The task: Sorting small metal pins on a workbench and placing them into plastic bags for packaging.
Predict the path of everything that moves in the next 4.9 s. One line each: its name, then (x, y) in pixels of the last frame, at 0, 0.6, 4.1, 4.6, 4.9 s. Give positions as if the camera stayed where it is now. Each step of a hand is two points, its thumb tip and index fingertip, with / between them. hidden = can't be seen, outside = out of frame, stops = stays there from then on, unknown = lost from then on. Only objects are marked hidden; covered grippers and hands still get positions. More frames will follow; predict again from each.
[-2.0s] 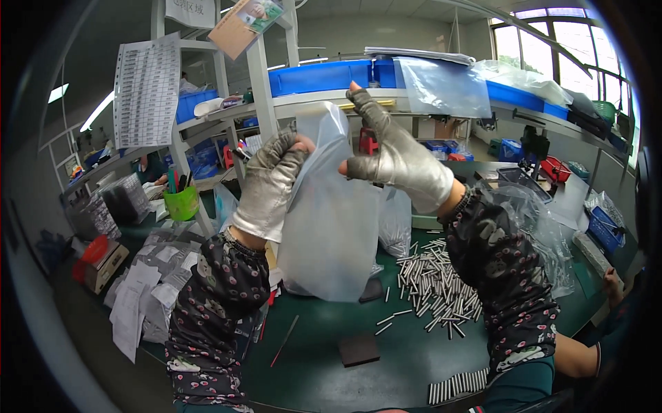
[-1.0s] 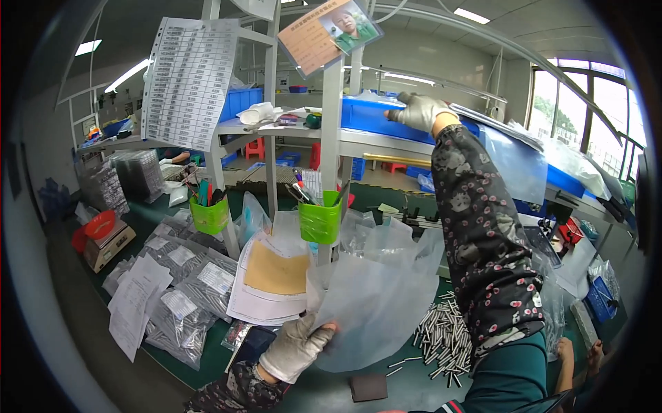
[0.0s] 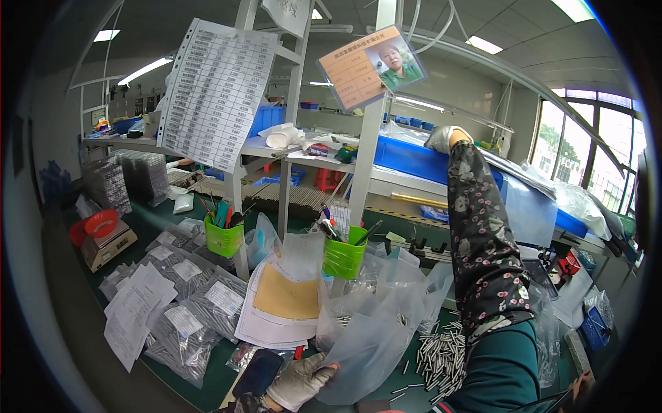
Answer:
translucent plastic bag: (370, 349) (370, 352) (403, 405) outside (419, 412)
translucent plastic bag: hidden hidden (478, 404) outside outside
left hand: (332, 373)/(328, 366) (333, 376)/(328, 367) (358, 402)/(349, 399) outside (387, 403)/(385, 396)
right hand: (430, 146)/(434, 147) (431, 145)/(434, 140) (525, 394)/(523, 389) (515, 405)/(516, 399) (523, 405)/(524, 400)

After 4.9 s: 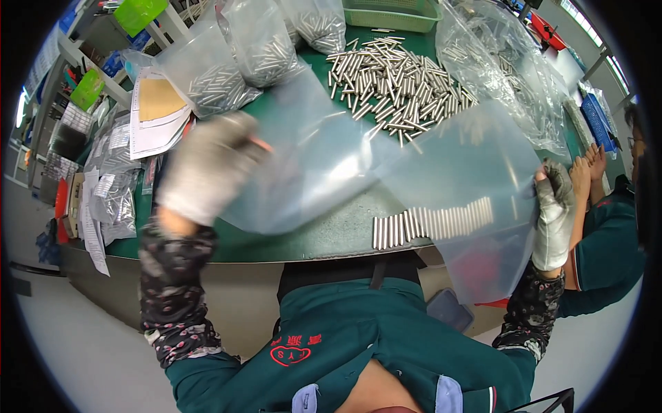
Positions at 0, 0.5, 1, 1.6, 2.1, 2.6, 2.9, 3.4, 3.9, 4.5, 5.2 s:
translucent plastic bag: (305, 157) (280, 145) (280, 145) (280, 145) (280, 145) (280, 145) (280, 145) (280, 145) (245, 165) (251, 162) (261, 161)
translucent plastic bag: (468, 196) (443, 183) (441, 195) (384, 210) (363, 185) (355, 214) (351, 210) (349, 193) (320, 186) (290, 171) (283, 167)
left hand: (253, 153)/(250, 143) (331, 173)/(320, 169) (351, 168)/(348, 158) (361, 187)/(356, 180) (366, 219)/(374, 206) (344, 209)/(349, 192) (340, 205)/(347, 189) (346, 184)/(344, 158) (354, 200)/(353, 173) (341, 207)/(341, 187) (342, 206)/(342, 192)
right hand: (538, 173)/(537, 164) (523, 161)/(517, 156) (508, 162)/(500, 156) (400, 177)/(402, 185) (382, 162)/(372, 157) (363, 170)/(367, 167) (366, 179)/(380, 177) (344, 153)/(328, 135) (289, 196)/(276, 167) (271, 195)/(268, 160) (260, 191)/(258, 158)

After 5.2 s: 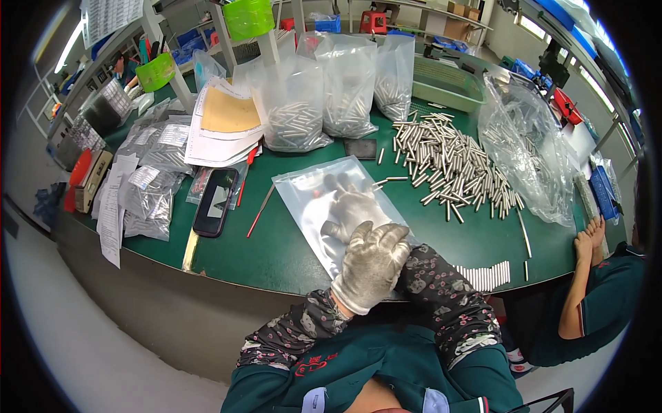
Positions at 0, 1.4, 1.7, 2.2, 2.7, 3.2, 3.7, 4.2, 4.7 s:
translucent plastic bag: (336, 206) (418, 143) (453, 136) (430, 138) (431, 146) stops
translucent plastic bag: (341, 215) (420, 150) (454, 140) (430, 138) (431, 146) stops
brown sanding block: hidden hidden (345, 224) (323, 170) (296, 171) stops
row of metal pins: (478, 278) (478, 278) (478, 278) (478, 278) (478, 278) (478, 278) (478, 278) (478, 278) (510, 261)
left hand: (401, 256)/(405, 245) (372, 229)/(359, 200) (349, 242)/(340, 199) (322, 196)/(319, 160) (369, 200)/(371, 184) (383, 275)/(367, 270) (368, 277)/(357, 273) (379, 290)/(393, 282) (415, 320)/(426, 274)
right hand: (321, 231)/(321, 201) (418, 177)/(444, 120) (436, 148)/(468, 120) (427, 131)/(425, 127) (478, 222)/(457, 214) (478, 272)/(466, 261) (407, 286)/(393, 270) (454, 275)/(453, 264) (502, 276)/(514, 255)

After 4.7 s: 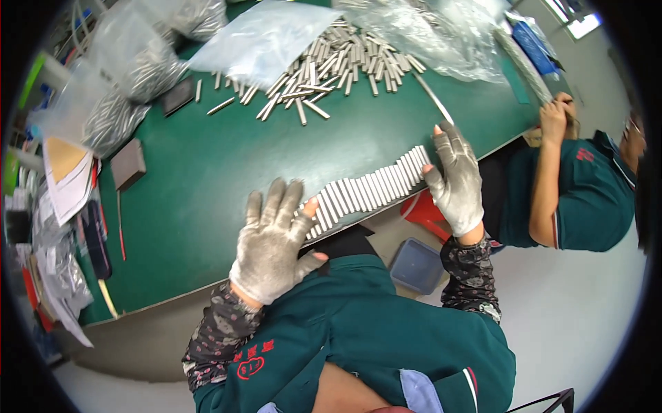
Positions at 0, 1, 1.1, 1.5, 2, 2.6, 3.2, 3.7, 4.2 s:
row of metal pins: (367, 191) (374, 191) (372, 191) (372, 193) (369, 193) (364, 193) (356, 195) (349, 197) (337, 201)
right hand: (419, 169)/(431, 134) (436, 158)/(430, 144) (435, 165)/(430, 147) (434, 170)/(427, 146) (421, 175)/(425, 148) (413, 175)/(425, 141) (400, 187)/(405, 143) (388, 194)/(391, 144) (378, 196)/(379, 146)

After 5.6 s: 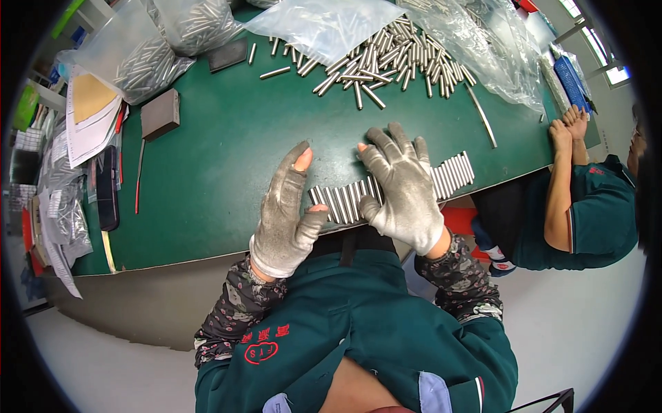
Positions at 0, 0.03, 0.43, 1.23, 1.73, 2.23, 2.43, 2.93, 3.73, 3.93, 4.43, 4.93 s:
row of metal pins: (378, 191) (377, 191) (373, 193) (410, 189) (386, 191) stops
small metal pin: hidden hidden hidden (316, 200) (298, 172) (310, 130) (309, 136) hidden hidden hidden hidden hidden
small metal pin: hidden hidden hidden hidden (358, 96) (358, 90) (347, 117) (348, 110) (349, 99) (346, 105) (301, 141) (319, 125)
few small metal pins: hidden hidden hidden hidden hidden hidden hidden hidden (330, 81) (324, 97) (292, 138) (296, 138)
left hand: (334, 211)/(307, 148) (334, 211)/(307, 149) (331, 210)/(304, 149) (328, 218)/(305, 171) (306, 192)/(297, 154) (315, 152)/(308, 113) (313, 158)/(305, 122) (312, 162)/(312, 135) (325, 99)/(317, 81) (314, 108)/(307, 93) (289, 146)/(282, 123) (288, 150)/(287, 129)
right hand: (376, 201)/(365, 148) (377, 200)/(366, 147) (368, 201)/(356, 150) (345, 217)/(320, 181) (365, 183)/(352, 152) (361, 102)/(372, 103) (357, 124)/(363, 128) (347, 132)/(345, 130) (363, 104)/(362, 100) (356, 108)/(358, 107) (312, 135)/(300, 120) (328, 135)/(336, 130)

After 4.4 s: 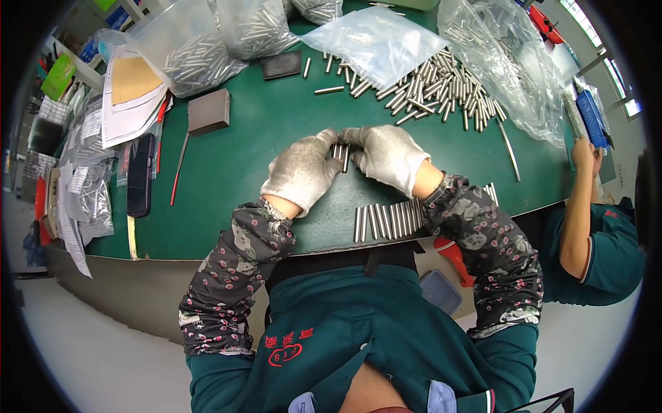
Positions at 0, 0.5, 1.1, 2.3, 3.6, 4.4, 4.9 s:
small metal pin: (346, 158) (364, 145) (333, 185) hidden hidden hidden hidden
few small metal pins: (337, 154) (339, 155) (317, 185) (316, 204) (315, 210) (316, 213) (326, 230)
left hand: (334, 162)/(329, 138) (332, 165)/(332, 145) (312, 186)/(310, 167) (316, 213)/(312, 191) (312, 216)/(308, 191) (314, 218)/(307, 193) (315, 222)/(321, 211)
right hand: (356, 153)/(345, 138) (371, 156)/(377, 151) (346, 181)/(326, 175) (354, 219)/(348, 188) (352, 220)/(342, 213) (339, 196)/(334, 195) (388, 124)/(375, 115)

